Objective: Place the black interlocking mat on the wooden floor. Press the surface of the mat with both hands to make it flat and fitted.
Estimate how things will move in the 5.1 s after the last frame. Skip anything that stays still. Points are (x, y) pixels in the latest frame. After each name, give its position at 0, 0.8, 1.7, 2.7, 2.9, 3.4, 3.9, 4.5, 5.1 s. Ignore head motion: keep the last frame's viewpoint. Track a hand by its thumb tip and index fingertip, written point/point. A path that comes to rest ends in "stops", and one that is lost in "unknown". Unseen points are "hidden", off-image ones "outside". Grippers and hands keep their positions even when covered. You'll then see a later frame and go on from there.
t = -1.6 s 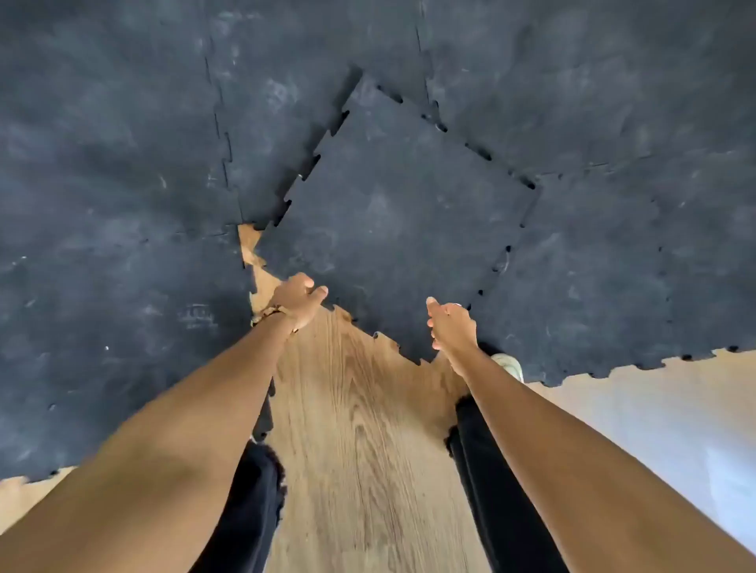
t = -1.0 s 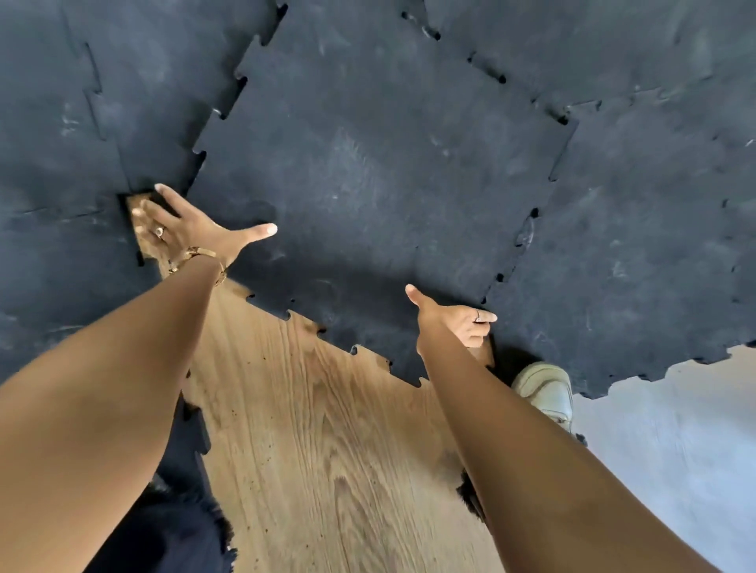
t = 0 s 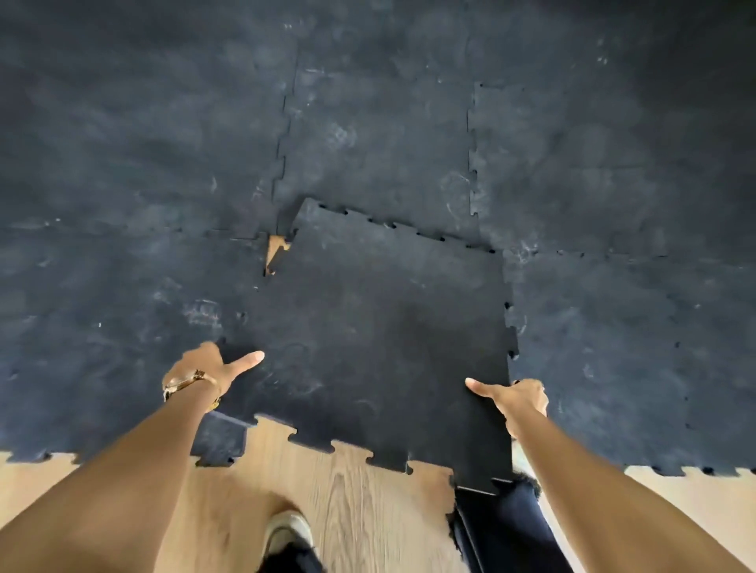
black interlocking mat tile: (384, 331) (354, 362) (365, 354) (359, 348) (356, 349) (352, 347) (355, 340) (355, 337) (349, 343)
left hand: (259, 350)/(212, 364) (242, 407)/(204, 435) (281, 425)/(239, 430) (419, 398)/(471, 349) (415, 399)/(469, 351) (420, 401)/(465, 335) (447, 313)/(428, 281) (448, 312)/(428, 281) (448, 306)/(427, 278)
right hand: (465, 381)/(513, 392) (458, 396)/(496, 393) (460, 395)/(487, 392) (407, 416)/(474, 394) (412, 415)/(466, 395) (496, 355)/(523, 357) (497, 357)/(520, 355) (507, 364)/(524, 363) (511, 323)/(531, 333)

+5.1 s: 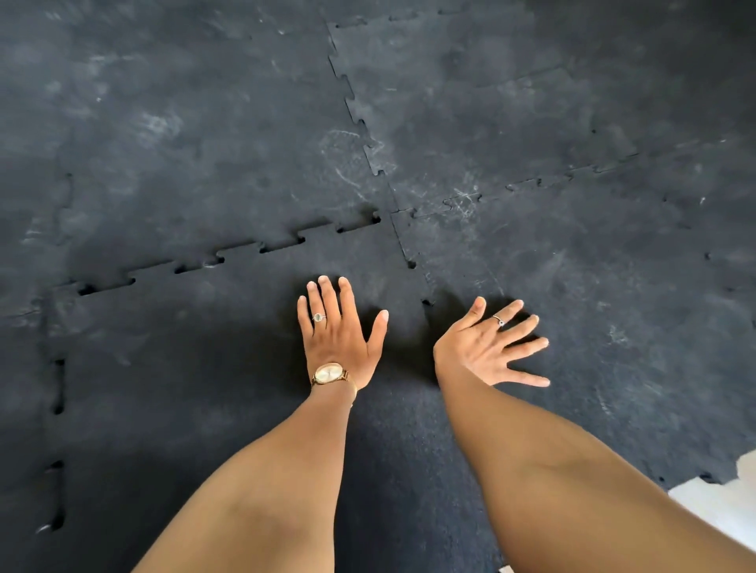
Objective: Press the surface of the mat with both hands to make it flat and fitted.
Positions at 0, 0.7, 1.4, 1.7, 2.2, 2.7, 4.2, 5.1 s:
black interlocking mat tile: (244, 429) (250, 420) (242, 390) (243, 389) (252, 381) (261, 384) (274, 370) (261, 373)
left hand: (381, 312)/(338, 282) (380, 311)/(340, 272) (385, 175)/(362, 147) (388, 179)/(368, 147) (363, 187)/(334, 156) (358, 188)/(333, 145) (214, 193)/(192, 161) (156, 205)/(131, 181)
right hand: (482, 304)/(516, 310) (437, 224)/(473, 227) (438, 226)/(473, 227) (435, 226)/(472, 227) (433, 225)/(472, 228) (435, 224)/(471, 231) (283, 185)/(322, 163) (200, 207)/(242, 184)

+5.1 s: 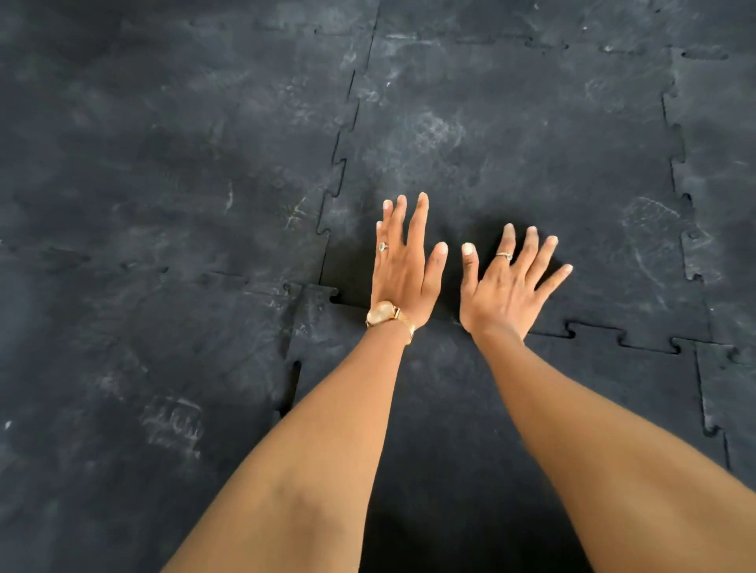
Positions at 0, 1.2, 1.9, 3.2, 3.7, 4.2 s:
black interlocking mat tile: (484, 479) (479, 461) (471, 473) (475, 506) (472, 568) (477, 570)
left hand: (441, 238)/(420, 197) (373, 229)/(354, 222) (362, 300)/(348, 246) (362, 400)/(349, 341) (336, 476)/(327, 410) (328, 478)/(318, 418)
right hand: (473, 248)/(518, 231) (402, 243)/(448, 223) (412, 243)/(447, 225) (403, 326)/(441, 293) (371, 412)/(411, 372) (376, 416)/(409, 375)

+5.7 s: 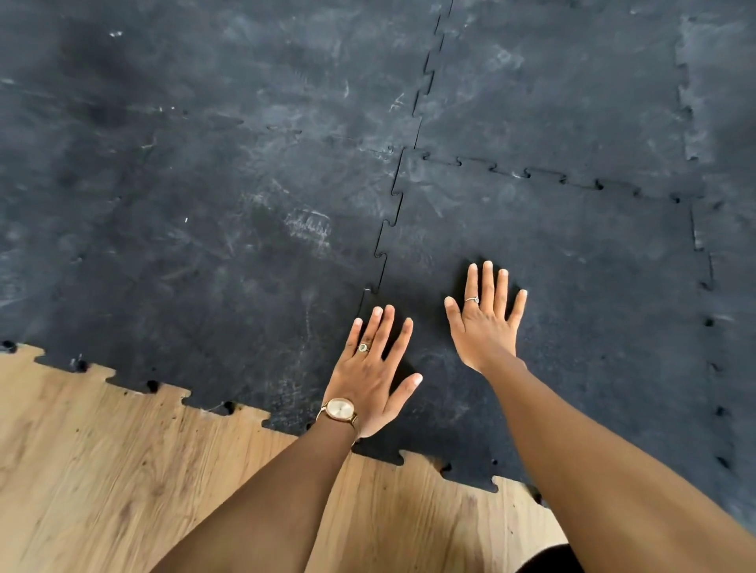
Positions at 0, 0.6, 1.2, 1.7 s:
right hand: (452, 298)/(477, 267) (457, 345)/(483, 313) (451, 378)/(482, 346) (451, 378)/(483, 344)

